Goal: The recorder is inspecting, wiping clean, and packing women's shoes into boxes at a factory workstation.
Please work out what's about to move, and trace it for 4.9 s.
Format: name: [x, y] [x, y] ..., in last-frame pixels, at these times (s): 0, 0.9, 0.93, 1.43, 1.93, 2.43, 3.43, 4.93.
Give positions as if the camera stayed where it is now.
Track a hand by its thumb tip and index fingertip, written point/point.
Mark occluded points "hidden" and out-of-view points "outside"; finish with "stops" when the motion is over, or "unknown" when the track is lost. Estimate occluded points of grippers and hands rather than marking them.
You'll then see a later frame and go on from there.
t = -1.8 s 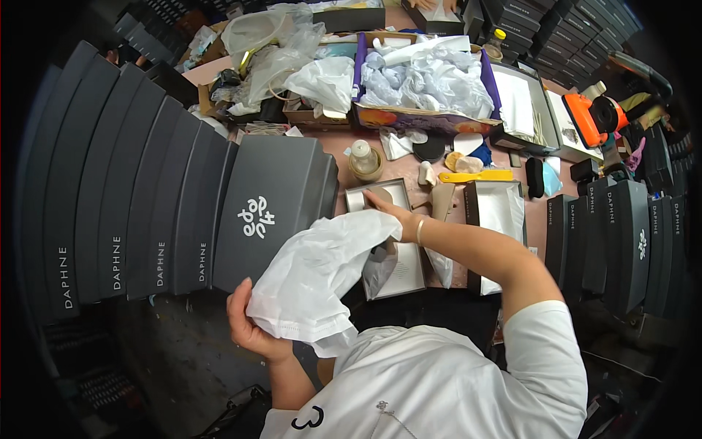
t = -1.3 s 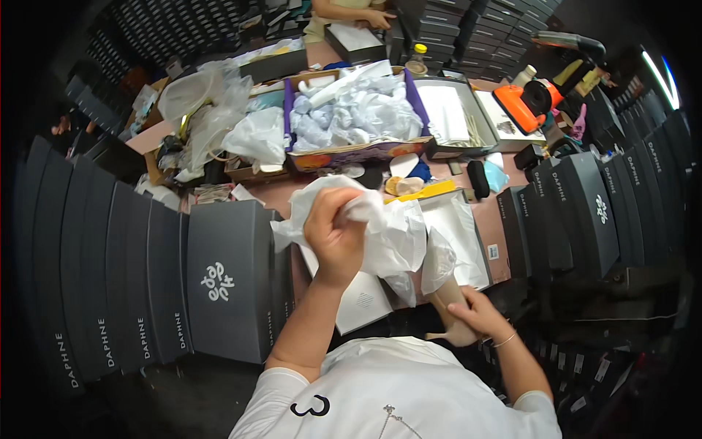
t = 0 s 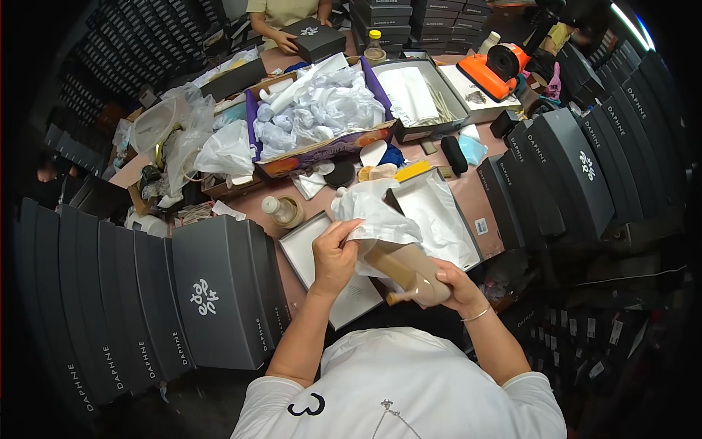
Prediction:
beige high-heeled shoe: [383, 263] [383, 263] [383, 263] [383, 263] [383, 263] [381, 257] [377, 247] [391, 275]
white shoe dust bag: [373, 216] [436, 224] [435, 222] [489, 211] stops
white shoe dust bag: [434, 222] [434, 222] [434, 222] [434, 222] [435, 207] [372, 239] [283, 278] [339, 246]
left hand: [355, 233]/[358, 219] [450, 317]/[469, 305] [454, 311]/[472, 298] [375, 247]/[354, 223] [405, 250]/[400, 235] [389, 287]/[375, 258] [298, 312]/[267, 305] [325, 261]/[323, 256]
right hand: [442, 274]/[412, 264] [433, 260]/[426, 241] [433, 260]/[427, 241] [489, 232]/[489, 222] [436, 232]/[435, 226] [378, 192]/[369, 187] [373, 236]/[367, 235] [416, 278]/[396, 271]

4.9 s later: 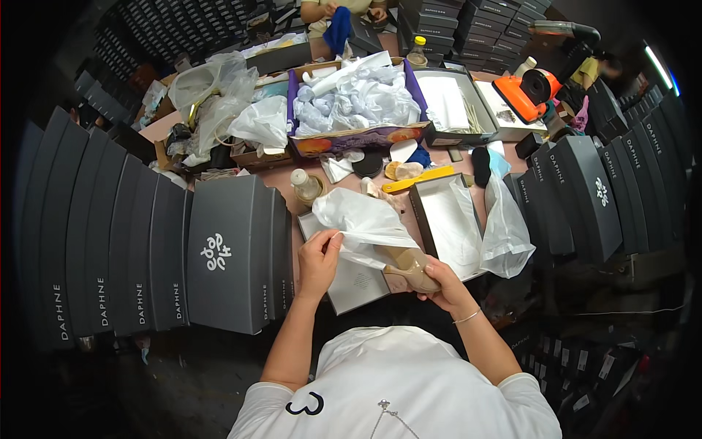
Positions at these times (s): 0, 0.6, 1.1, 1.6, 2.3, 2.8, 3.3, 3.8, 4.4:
white shoe dust bag: [362, 223] [401, 234] [412, 241] [447, 212] [557, 251] [445, 233] hidden hidden [378, 222]
white tissue sheet: [453, 227] [453, 227] [453, 227] [457, 220] [463, 209] [378, 241] [499, 191] [440, 227] [430, 227]
gray shoebox base: [450, 229] [450, 229] [450, 229] [450, 229] [450, 229] [450, 229] [444, 201] [401, 242] [405, 231]
left hand: [343, 239]/[341, 235] [414, 306]/[432, 292] [385, 290]/[378, 261] [426, 282]/[415, 252] [423, 217]/[426, 212] [331, 272]/[332, 274] [492, 237]/[507, 220] [428, 262]/[421, 242] [409, 270]/[408, 245]
right hand: [429, 269]/[409, 263] [412, 269]/[399, 254] [410, 271]/[397, 253] [452, 259]/[444, 250] [523, 296]/[527, 279] [453, 266]/[450, 250] [432, 263]/[441, 248] [385, 283]/[389, 265] [456, 236]/[461, 232]

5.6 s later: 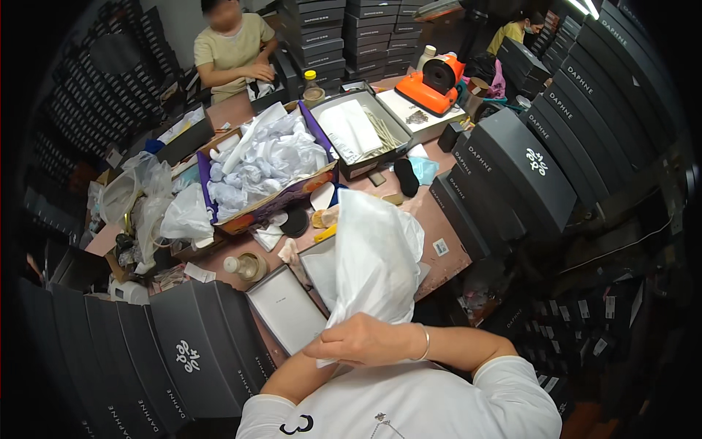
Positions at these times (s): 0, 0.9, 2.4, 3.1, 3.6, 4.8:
white shoe dust bag: [373, 261] [348, 286] hidden hidden hidden hidden
white tissue sheet: [421, 269] [421, 269] [341, 287] [326, 284] hidden hidden
gray shoebox base: [327, 274] [327, 274] [327, 274] [327, 274] [336, 291] [356, 297]
gray shoebox lid: [287, 311] [287, 311] [295, 318] [375, 280] [337, 288] [335, 302]
stack of gray shoeboxes: [505, 178] [505, 178] [505, 178] [505, 178] [505, 178] [490, 176]
left hand: [353, 263]/[372, 257] [317, 296]/[281, 256] [334, 327]/[330, 324] [355, 332]/[352, 323] [313, 307]/[319, 304] [453, 211]/[445, 205]
right hand: [334, 359]/[315, 350] [390, 332]/[387, 292] [367, 299]/[365, 272] [402, 269]/[394, 275] [352, 287]/[356, 270] [499, 238]/[496, 236]

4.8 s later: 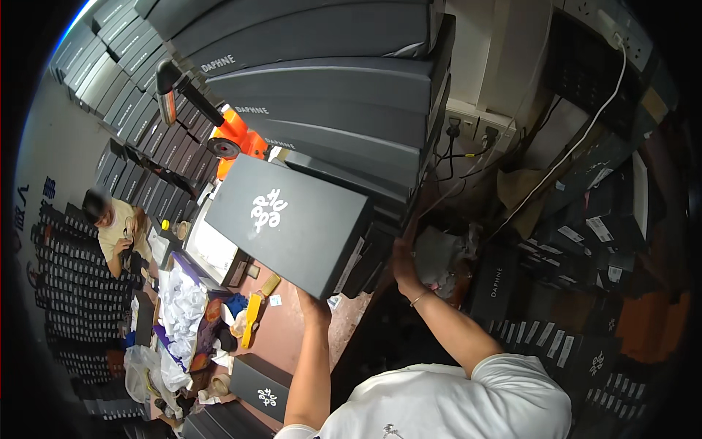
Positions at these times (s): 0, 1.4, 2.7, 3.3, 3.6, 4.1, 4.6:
gray shoebox base: [261, 390] [261, 390] [161, 375] [362, 261] [349, 254] stops
gray shoebox lid: [264, 393] [264, 393] [159, 369] [374, 248] [350, 250] [350, 246] [346, 254]
stack of gray shoeboxes: [302, 223] [270, 308] [237, 393] [262, 301] [263, 305] [276, 296] [266, 294]
left hand: [297, 280]/[304, 264] [276, 349]/[289, 335] outside/[227, 412] [260, 348]/[264, 336] [279, 336]/[289, 323] [285, 347]/[296, 334] [241, 346]/[247, 322]
right hand: [396, 243]/[399, 235] [329, 265]/[323, 264] outside/[262, 385] [436, 271]/[413, 271] [398, 253]/[411, 244] [389, 261]/[405, 267] [389, 280]/[377, 254]

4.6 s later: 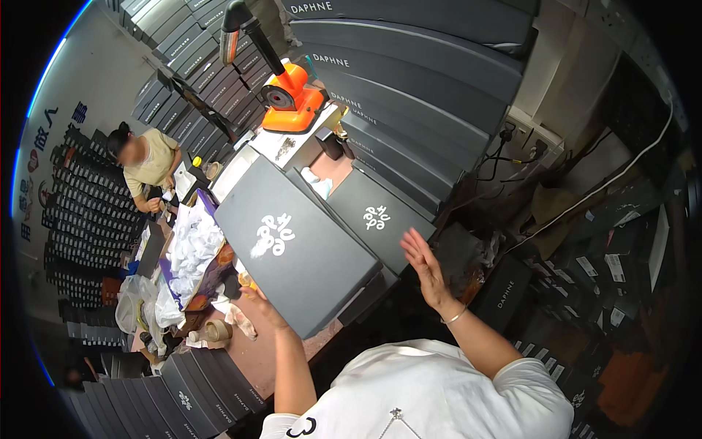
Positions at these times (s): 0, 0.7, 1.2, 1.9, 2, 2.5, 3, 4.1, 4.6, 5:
stack of gray shoeboxes: [293, 244] [310, 254] stops
stack of gray shoeboxes: hidden outside outside outside outside outside [581, 115] [521, 210] [448, 200] [387, 185]
left hand: [252, 291]/[263, 268] [245, 289]/[238, 263] outside unknown
right hand: [419, 257]/[411, 232] [418, 252]/[404, 229] outside unknown

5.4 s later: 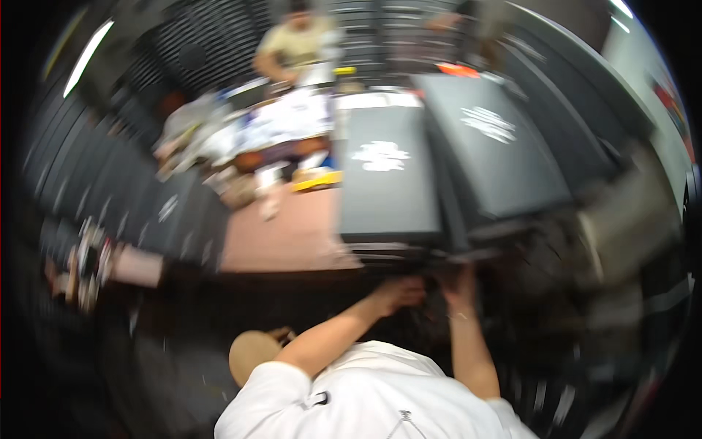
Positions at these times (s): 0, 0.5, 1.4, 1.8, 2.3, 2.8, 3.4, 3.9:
closed gray shoebox with white logo: [173, 211] [176, 210] [315, 240] [311, 239] [312, 224] [317, 235] [320, 241] [316, 236]
small red tool: hidden hidden hidden hidden hidden hidden [259, 190] [242, 136]
left hand: [411, 278]/[418, 277] [161, 225]/[157, 226] [246, 206]/[260, 211] [256, 191]/[260, 195] [267, 228]/[271, 232] [243, 187]/[252, 179] [253, 197]/[254, 196] [236, 143]/[237, 142]
right hand: [468, 261]/[455, 254] [279, 273]/[279, 267] [317, 256]/[332, 247] [312, 247]/[327, 242] [321, 220]/[333, 223] [329, 230]/[340, 232] [331, 236]/[341, 245] [328, 232]/[340, 238]

